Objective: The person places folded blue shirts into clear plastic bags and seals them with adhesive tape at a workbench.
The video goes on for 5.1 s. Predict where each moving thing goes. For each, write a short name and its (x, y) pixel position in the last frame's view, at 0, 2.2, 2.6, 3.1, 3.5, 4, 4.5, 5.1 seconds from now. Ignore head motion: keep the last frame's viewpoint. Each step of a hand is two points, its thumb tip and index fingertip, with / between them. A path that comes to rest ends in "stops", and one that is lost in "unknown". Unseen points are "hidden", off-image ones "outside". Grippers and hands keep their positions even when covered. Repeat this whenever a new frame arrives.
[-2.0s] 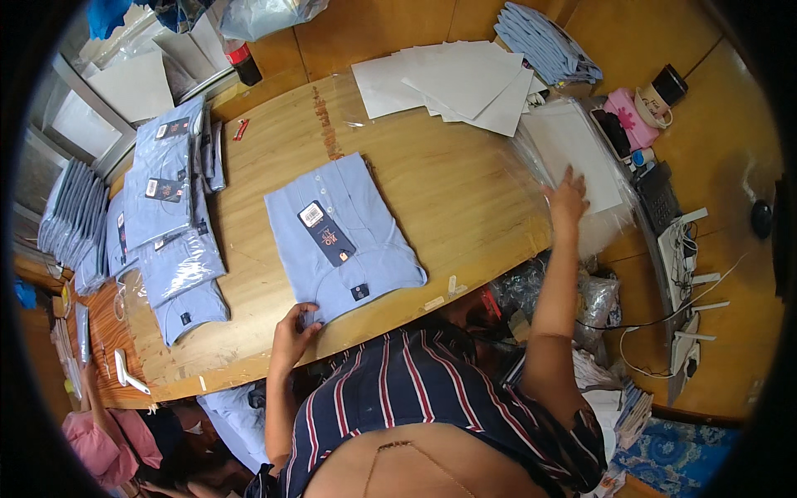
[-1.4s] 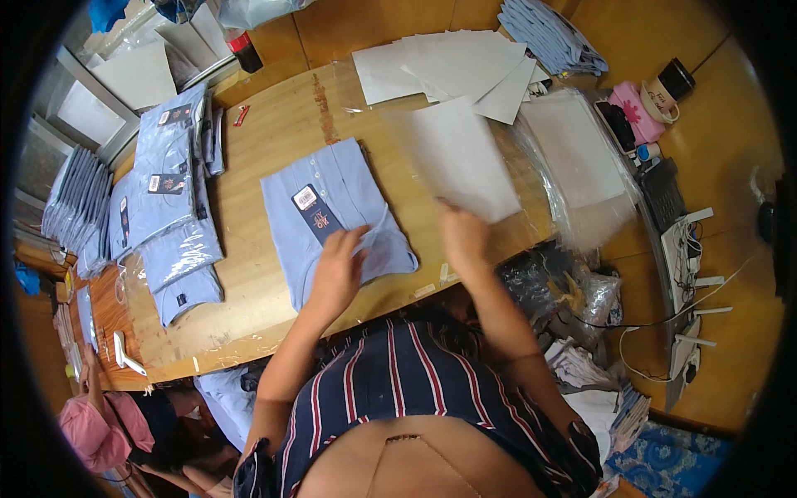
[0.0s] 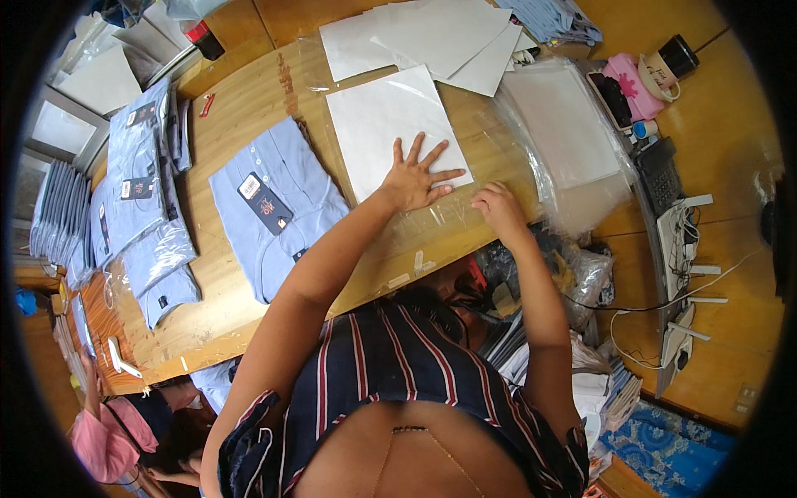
clear plastic bag: (401, 149) (405, 161) (409, 164) (448, 221) (370, 165) (249, 237) (266, 250) (180, 219)
white paper sheet: (396, 134) (396, 139) (398, 139) (445, 217) (485, 221) (427, 30) stops
left hand: (453, 191)/(461, 170) (418, 175)/(419, 149) (419, 174)/(425, 153) (412, 172)/(398, 138) (324, 124)/(313, 121) (228, 302)/(218, 310) (273, 141)/(269, 123) (171, 143)/(177, 116)
right hand: (478, 205)/(480, 202) (461, 250)/(474, 224) (447, 271)/(447, 268) (492, 277)/(493, 267) (530, 271)/(538, 254) (436, 88)/(455, 77) (326, 200)/(331, 172) (257, 176)/(256, 146)

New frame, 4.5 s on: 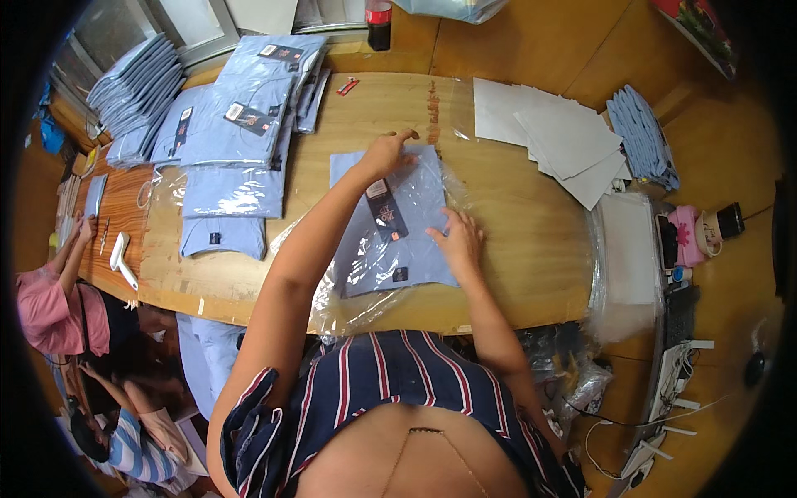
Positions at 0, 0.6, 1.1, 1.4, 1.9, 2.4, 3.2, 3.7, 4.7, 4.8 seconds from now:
folded blue shirt: (392, 224) (392, 224) (392, 224) (392, 224) (392, 224) (392, 224) (392, 224) (398, 251) (421, 269) (428, 270)
clear plastic bag: (367, 249) (346, 186) (366, 45) (350, 47) (380, 113) (387, 139) (392, 173) (399, 242) (423, 268) (430, 270)
left hand: (410, 156)/(413, 138) (353, 104)/(376, 86) (309, 2)/outside (284, 77)/(252, 77) (329, 153)/(329, 149) (332, 189)/(333, 188) (338, 228)/(337, 228) (341, 325)/(340, 325) (483, 243)/(481, 220) (492, 248)/(486, 233)
right hand: (431, 232)/(445, 211) (404, 183)/(411, 156) (411, 44)/(405, 43) (435, 64)/(430, 44) (439, 143)/(435, 141) (449, 183)/(449, 173) (459, 216)/(459, 219) (461, 321)/(462, 324) (484, 350)/(477, 339) (469, 347)/(461, 335)

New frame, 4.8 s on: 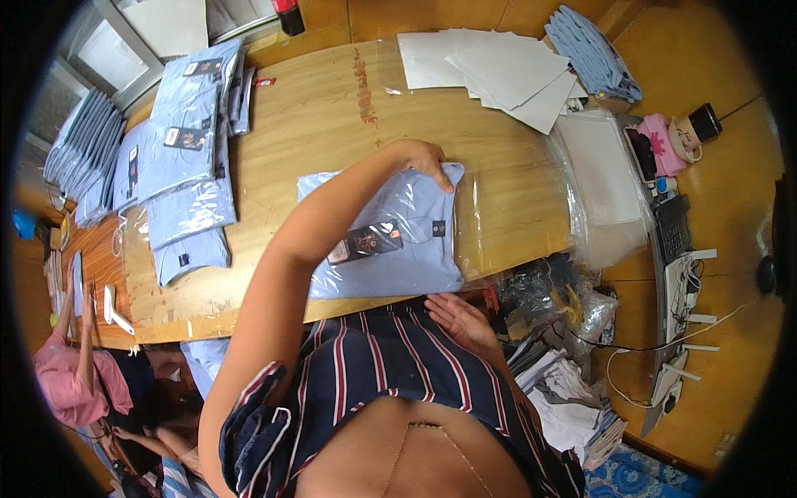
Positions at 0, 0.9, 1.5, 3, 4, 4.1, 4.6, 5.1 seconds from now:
folded blue shirt: (384, 233) (355, 156) (359, 177) (351, 176) (208, 46) (199, 84) stops
folded blue shirt: (191, 251) (191, 251) (191, 251) (191, 251) (191, 251) (197, 250) (205, 251) (205, 232)
clear plastic bag: (392, 233) (364, 157) (365, 175) (353, 176) (209, 46) (199, 84) stops
bagged blue shirts: (182, 156) (182, 156) (182, 156) (182, 156) (182, 156) (182, 156) (175, 180) (178, 144)
left hand: (449, 195)/(442, 182) (320, 222)/(332, 213) (308, 222)/(315, 232) (322, 210)/(291, 202) (176, 258)/(178, 256) (175, 273)/(165, 275) (180, 260)/(171, 269) (189, 263)/(167, 263)
right hand: (452, 302)/(442, 292) (427, 198)/(420, 197) (434, 189)/(429, 199) (402, 187)/(419, 157) (214, 34)/(244, 13) (210, 86)/(247, 61) (214, 209)/(215, 207) (234, 227)/(244, 217)

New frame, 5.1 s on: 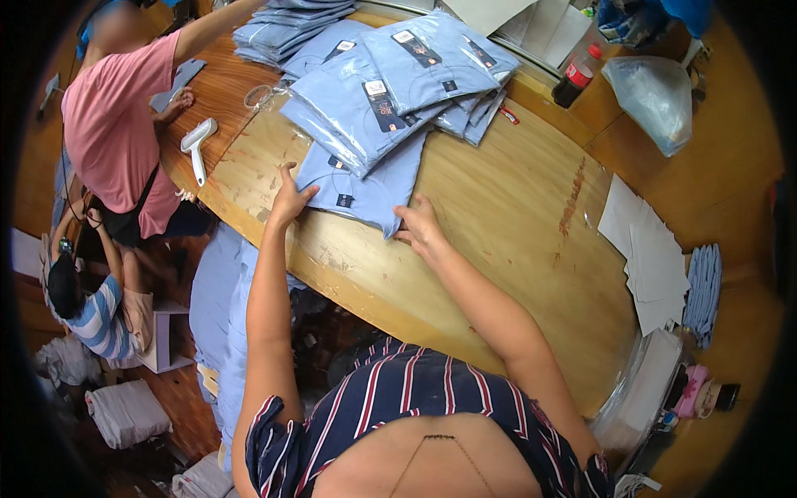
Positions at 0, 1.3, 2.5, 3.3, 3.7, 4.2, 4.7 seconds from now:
folded blue shirt: (361, 181) (540, 287) (536, 314) (527, 314) (523, 311) (559, 322) (559, 322)
clear plastic bag: hidden hidden (644, 394) (638, 400) (613, 364) (597, 325) (594, 325)
white paper sheet: hidden hidden (651, 384) (647, 394) (623, 359) (610, 319) (604, 314)
clear bag with white sheet: hidden hidden hidden hidden (612, 354) (601, 309) (653, 389)
left hand: (316, 186)/(293, 164) (465, 319)/(474, 303) (517, 317)/(534, 294) (516, 242)/(520, 233) (515, 212)/(511, 214) (564, 345)/(584, 329) (560, 340)/(579, 326)
right hand: (395, 205)/(403, 200) (541, 342)/(540, 328) (593, 294)/(603, 285) (621, 405)/(619, 404) (589, 355)/(593, 351) (581, 390)/(586, 375) (579, 383)/(589, 370)

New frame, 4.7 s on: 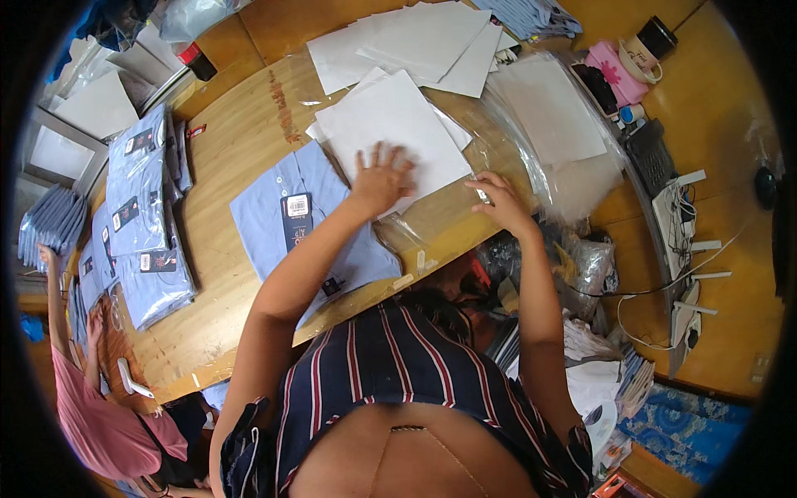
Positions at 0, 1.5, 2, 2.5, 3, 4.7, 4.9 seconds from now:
clear plastic bag: (405, 156) (406, 152) (401, 156) (407, 152) (410, 156) (456, 218) (329, 195)
white paper sheet: (394, 139) (395, 137) (390, 137) (395, 137) (392, 138) (456, 219) (453, 196)
left hand: (412, 195)/(415, 165) (452, 191)/(461, 173) (448, 190)/(457, 168) (454, 193)/(461, 170) (448, 181)/(455, 156) (416, 162)/(409, 153) (323, 132)/(322, 134)
right hand: (480, 199)/(474, 180) (480, 195)/(480, 188) (497, 204)/(494, 193) (485, 193)/(482, 186) (493, 228)/(498, 211) (504, 248)/(523, 236) (528, 227)/(534, 209)

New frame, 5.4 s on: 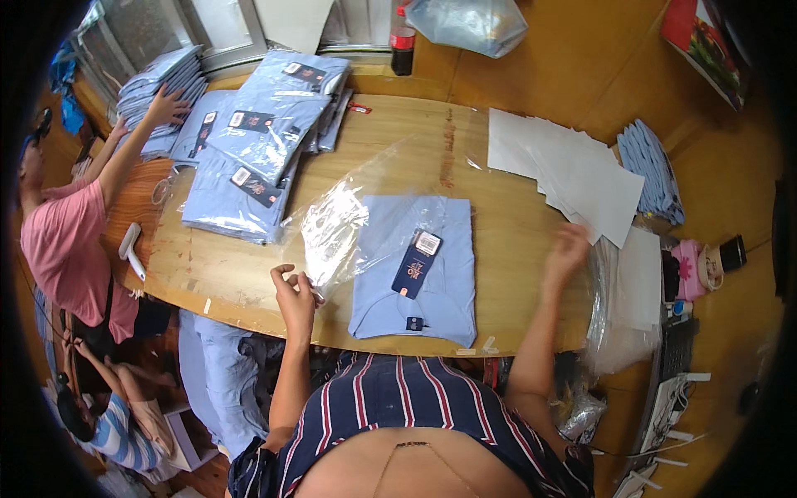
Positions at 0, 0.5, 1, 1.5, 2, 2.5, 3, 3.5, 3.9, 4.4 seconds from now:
folded blue shirt: (415, 268) (415, 268) (415, 268) (415, 268) (415, 268) (415, 268) (415, 268) (420, 258) (418, 231) (425, 260)
clear plastic bag: (349, 218) (354, 221) (352, 179) (430, 92) (424, 150) (426, 158) (424, 190) (421, 249) (425, 240) (433, 262)
left hand: (306, 272)/(294, 266) (375, 164)/(362, 151) (388, 109)/(394, 100) (349, 86)/(339, 85) (362, 185)/(361, 183) (361, 212)/(361, 211) (369, 242)/(363, 251) (357, 307)/(353, 313) (444, 343)/(445, 337) (488, 243)/(488, 223)
right hand: (557, 232)/(564, 227) (418, 224)/(427, 202) (417, 219)/(414, 202) (519, 86)/(527, 74) (467, 194)/(463, 190) (473, 217)/(477, 212) (483, 270)/(484, 266) (475, 326)/(477, 322) (512, 317)/(516, 305) (454, 320)/(456, 304)

